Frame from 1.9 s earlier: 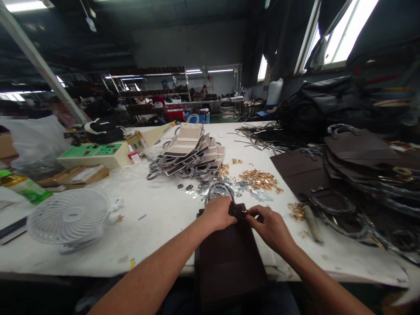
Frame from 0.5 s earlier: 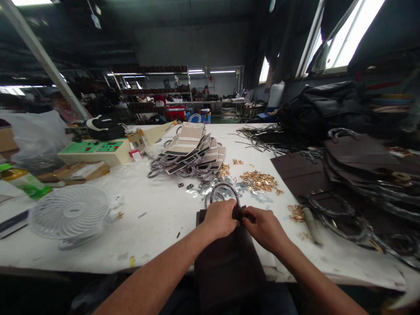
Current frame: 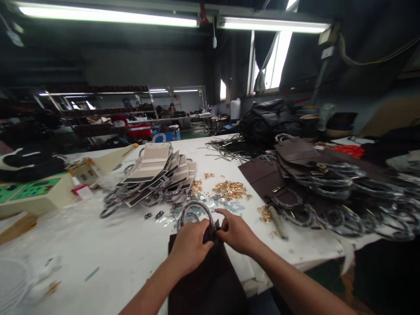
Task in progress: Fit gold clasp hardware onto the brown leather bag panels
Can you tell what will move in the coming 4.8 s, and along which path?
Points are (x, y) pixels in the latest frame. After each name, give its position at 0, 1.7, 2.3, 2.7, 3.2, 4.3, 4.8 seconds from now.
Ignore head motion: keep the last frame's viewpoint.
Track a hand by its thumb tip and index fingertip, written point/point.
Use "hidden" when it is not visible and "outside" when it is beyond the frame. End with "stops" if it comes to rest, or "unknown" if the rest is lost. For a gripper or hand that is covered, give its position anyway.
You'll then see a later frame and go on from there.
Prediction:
brown leather bag panel with beige backing: (205, 276) (146, 163) (146, 172) stops
brown leather bag panel with beige backing: hidden (206, 273) (206, 273) (206, 273) hidden (215, 282) (213, 281)
small gold clasp: hidden hidden hidden hidden (244, 226) (197, 250) (197, 253)
left hand: (208, 241)/(207, 235) (176, 274)/(171, 261) (175, 264)/(169, 252) (186, 266)/(179, 257) unknown
right hand: (221, 233)/(213, 215) (99, 172)/(109, 165) (247, 220)/(246, 215) (261, 224)/(259, 223) (245, 222)/(244, 227) (199, 250)/(201, 247) (199, 257)/(199, 256)

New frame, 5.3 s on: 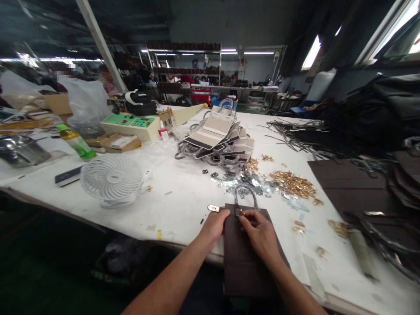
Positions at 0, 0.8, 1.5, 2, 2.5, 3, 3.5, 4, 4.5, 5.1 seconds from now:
brown leather bag panel with beige backing: (251, 250) (250, 255) (249, 258) (248, 259) (246, 253) (246, 248) (247, 249) (249, 251) (250, 253) (250, 260)
small gold clasp: (240, 213) (237, 217) (232, 217) (231, 218) (234, 212) (232, 210) hidden hidden hidden hidden
small gold clasp: hidden hidden hidden hidden hidden (326, 245) (282, 241) (268, 232) (271, 216) (270, 223)
left hand: (230, 210)/(232, 210) (227, 214)/(233, 212) (225, 215)/(231, 215) (225, 216)/(231, 218) (228, 210)/(229, 211) (237, 212)/(227, 199) (256, 220)/(256, 217) (260, 217)/(265, 208) (260, 220)/(261, 206) (264, 227)/(257, 195)
right hand: (241, 216)/(241, 217) (237, 221)/(238, 224) (232, 221)/(232, 217) (231, 220)/(231, 219) (240, 217)/(243, 219) (321, 244)/(323, 246) (283, 229)/(280, 237) (269, 235)/(263, 235) (275, 217)/(268, 218) (276, 225)/(273, 224)

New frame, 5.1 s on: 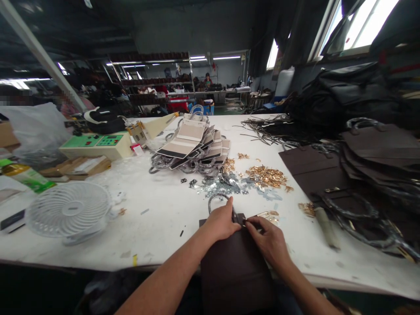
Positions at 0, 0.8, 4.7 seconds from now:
brown leather bag panel with beige backing: (235, 262) (239, 272) hidden
left hand: (240, 228)/(232, 197) (243, 229)/(245, 196) unknown
right hand: (249, 223)/(247, 222) (255, 229)/(251, 224) unknown

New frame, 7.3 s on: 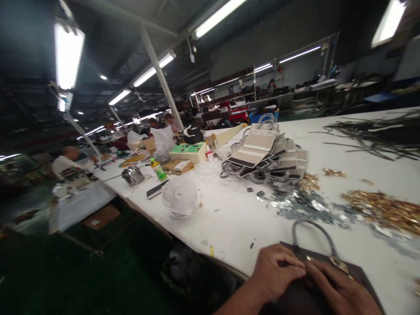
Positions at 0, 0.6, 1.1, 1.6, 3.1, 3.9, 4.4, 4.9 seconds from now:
brown leather bag panel with beige backing: (322, 289) (328, 314) (328, 310) (337, 312) (325, 300) (325, 297) (304, 255) (319, 294)
small gold clasp: (308, 259) (304, 258) (292, 252) (302, 254) (297, 249) (295, 252) (296, 256) (298, 260)
small gold clasp: hidden (341, 258) (344, 262) (343, 256) (324, 257) (324, 262) hidden hidden
left hand: (309, 275)/(304, 265) (304, 262)/(299, 259) (301, 259)/(288, 230) (310, 244)/(301, 237) (299, 240)/(307, 247) (294, 241)/(299, 248) (303, 259)/(296, 259) (298, 246)/(300, 257)

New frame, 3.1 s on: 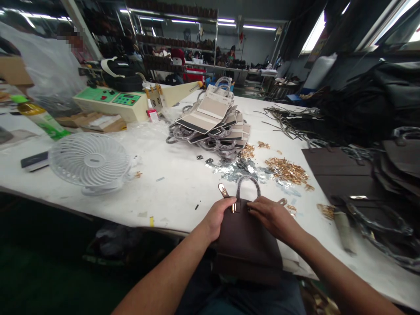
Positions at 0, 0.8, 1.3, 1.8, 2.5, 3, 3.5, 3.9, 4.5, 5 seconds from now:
brown leather bag panel with beige backing: (247, 239) (247, 237) (239, 211) (245, 237) (250, 240) (251, 238) (252, 233) (255, 230) (254, 234) (252, 235)
small gold clasp: (234, 207) (232, 211) (233, 213) (234, 216) (234, 208) (236, 208) (236, 203) stops
left hand: (237, 200)/(241, 205) (233, 202)/(235, 206) (238, 215)/(232, 216) (235, 205)/(236, 214) (234, 200)/(236, 208) (234, 199)/(237, 206) (243, 208)/(241, 204) stops

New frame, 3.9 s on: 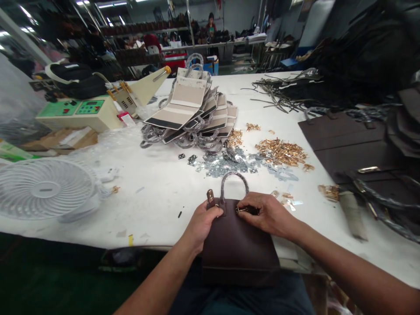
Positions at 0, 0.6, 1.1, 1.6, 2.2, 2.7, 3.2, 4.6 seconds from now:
brown leather bag panel with beige backing: (238, 240) (238, 244) (236, 245) (235, 244) (236, 249) stops
right hand: (242, 214)/(238, 213) (238, 217)/(234, 220) (238, 216)/(235, 215) (237, 217)/(236, 220) (242, 219)/(235, 214) (243, 218)/(238, 221) (241, 218)/(238, 214) (237, 219)/(236, 219)

